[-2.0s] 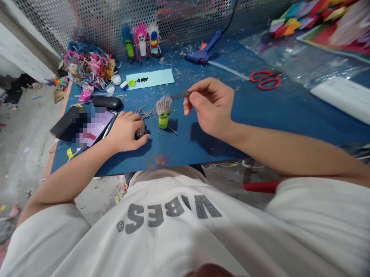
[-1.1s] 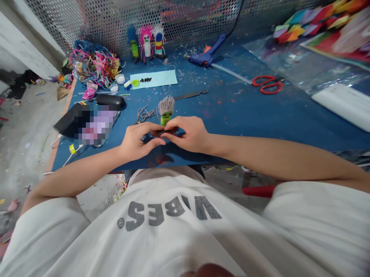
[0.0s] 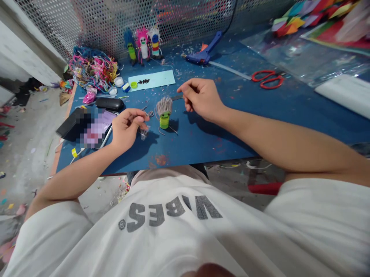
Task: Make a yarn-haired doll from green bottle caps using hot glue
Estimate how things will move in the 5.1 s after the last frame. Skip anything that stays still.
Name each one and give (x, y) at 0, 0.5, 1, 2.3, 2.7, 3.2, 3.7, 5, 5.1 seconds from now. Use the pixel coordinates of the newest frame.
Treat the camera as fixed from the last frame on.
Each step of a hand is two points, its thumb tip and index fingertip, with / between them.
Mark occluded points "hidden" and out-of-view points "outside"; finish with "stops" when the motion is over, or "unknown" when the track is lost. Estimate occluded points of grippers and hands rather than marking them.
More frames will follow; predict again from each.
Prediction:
left hand: (145, 115)/(144, 116) (143, 114)/(149, 101) (158, 117)/(161, 109) (151, 117)/(157, 111) (152, 117)/(155, 111) (153, 119)/(153, 112) (150, 119)/(151, 115) (162, 127)/(160, 121) (161, 125)/(160, 119)
right hand: (180, 84)/(179, 93) (173, 104)/(172, 101) (172, 106)/(172, 105) (175, 106)/(172, 105) (173, 106)/(172, 106) (172, 107)/(170, 106) (171, 108)/(169, 107) (167, 114)/(166, 113) (168, 119)/(163, 116)

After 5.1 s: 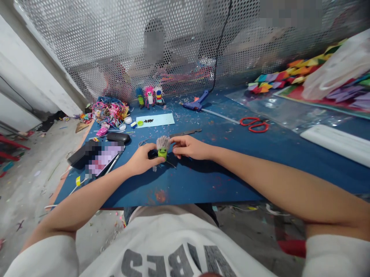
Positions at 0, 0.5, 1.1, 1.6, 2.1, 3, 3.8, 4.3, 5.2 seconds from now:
green bottle-cap doll with grey yarn hair: (162, 149) (161, 146) (158, 146) (150, 140) (153, 141) (153, 141) (156, 139) (161, 140) (165, 147)
left hand: (164, 158)/(163, 153) (165, 156)/(162, 153) (165, 160)/(162, 150) (154, 149)/(155, 144) (158, 151)/(158, 145) (161, 153)/(156, 145) (163, 150)/(155, 145) (165, 152)/(159, 145) (158, 152)/(159, 151)
right hand: (170, 154)/(166, 150) (164, 152)/(166, 151) (166, 152)/(168, 153) (164, 150)/(169, 145) (166, 153)/(161, 147) (168, 148)/(165, 147) (171, 142)/(170, 146) (169, 141)/(170, 141) (170, 146)/(172, 145)

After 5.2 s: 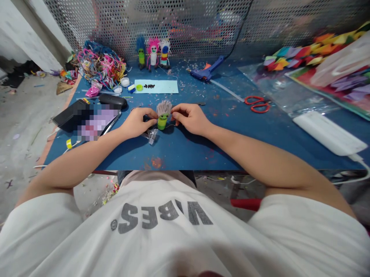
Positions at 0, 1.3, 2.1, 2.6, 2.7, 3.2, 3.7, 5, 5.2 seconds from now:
green bottle-cap doll with grey yarn hair: (164, 116) (164, 115) (164, 115) (164, 115) (164, 115) (163, 115) hidden (153, 99) (155, 100)
small plastic bag of dark clay: (152, 135) (160, 134) (160, 134) (154, 140) (157, 145) (165, 144) stops
small dark clay piece: hidden hidden hidden (199, 95) (205, 89) (181, 107) (171, 113) (168, 119) (171, 119)
left hand: (155, 121)/(156, 121) (158, 139)/(155, 133) (159, 139)/(167, 125) (158, 149)/(160, 139) (163, 152)/(160, 146) (159, 123)/(156, 110) unknown
right hand: (169, 115)/(170, 116) (171, 137)/(168, 135) (160, 139)/(161, 134) (196, 99)/(194, 104) (206, 89)/(202, 88) (184, 101)/(178, 110) (169, 115)/(167, 115) (164, 124)/(167, 121) (164, 128)/(170, 123)

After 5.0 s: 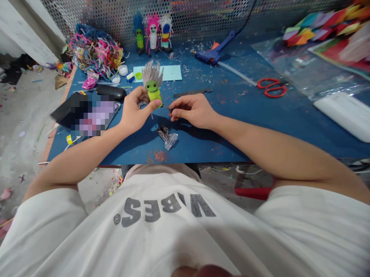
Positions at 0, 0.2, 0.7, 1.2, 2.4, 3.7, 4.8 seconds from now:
green bottle-cap doll with grey yarn hair: (153, 87) (155, 89) (156, 89) (158, 91) (156, 98) stops
small plastic bag of dark clay: (168, 138) (168, 138) (168, 138) (168, 138) (167, 136) (163, 126) (161, 132)
small dark clay piece: (171, 109) (173, 109) (169, 107) (171, 108) (165, 115) (165, 115) hidden
left hand: (162, 102)/(153, 99) (164, 104)/(154, 100) (165, 104)/(155, 100) (165, 106)/(156, 102) (154, 111)/(147, 100) (171, 139)/(171, 109) (171, 139)/(173, 124)
right hand: (166, 115)/(169, 111) (166, 120)/(173, 113) (168, 112)/(168, 114) (168, 112)/(170, 114) (173, 139)/(170, 137) (165, 131)/(160, 126) (187, 89)/(187, 94)

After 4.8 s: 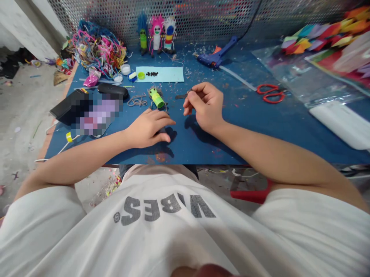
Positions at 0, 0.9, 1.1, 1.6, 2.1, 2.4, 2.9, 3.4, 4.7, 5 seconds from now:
green bottle-cap doll with grey yarn hair: (156, 98) (158, 102) (158, 99) (156, 94) (159, 95) (160, 97) (162, 97) stops
small dark clay piece: (188, 92) (176, 101) (177, 104) (173, 106) (174, 109) (172, 108) (172, 109) (172, 110) (170, 117) (171, 114)
left hand: (172, 140)/(174, 125) (155, 103)/(161, 98) (156, 100)/(160, 96) (151, 90)/(154, 94) (154, 97)/(156, 94) (155, 99)/(158, 94) (155, 102)/(160, 94) (156, 103)/(161, 95) stops
right hand: (190, 90)/(190, 96) (177, 103)/(175, 103) (176, 104)/(177, 107) (168, 110)/(170, 107) (172, 105)/(170, 109) (168, 110)/(169, 108) (168, 111)/(171, 114) (170, 112)/(170, 113) (166, 121)/(168, 118) (168, 110)/(170, 117)

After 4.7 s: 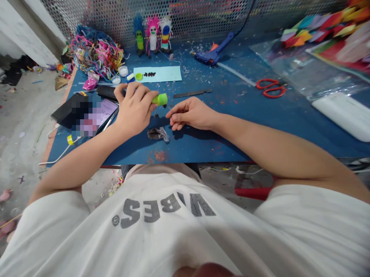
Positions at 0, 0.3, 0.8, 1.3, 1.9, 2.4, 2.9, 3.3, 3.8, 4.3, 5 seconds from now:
green bottle-cap doll with grey yarn hair: (160, 99) (162, 99) (161, 100) (160, 107) (161, 107) (166, 38) (135, 43) (133, 48) (132, 41) (130, 39) (131, 44)
small dark clay piece: (168, 116) (170, 113) (172, 109) hidden hidden hidden hidden hidden hidden hidden hidden
left hand: (154, 104)/(159, 96) (155, 105)/(160, 96) (154, 104)/(158, 95) (152, 109)/(160, 100) (161, 128)/(176, 133) (171, 137)/(176, 139) (176, 144)/(181, 144) (175, 142)/(181, 143) stops
right hand: (165, 120)/(166, 118) (166, 109)/(168, 117) (172, 104)/(172, 113) (172, 109)/(178, 106) (163, 124)/(166, 116) (163, 62)/(162, 43) (131, 51)/(133, 47) (128, 53)/(131, 53) (128, 47)/(129, 44) (123, 44)/(126, 39) (133, 49)/(127, 41)

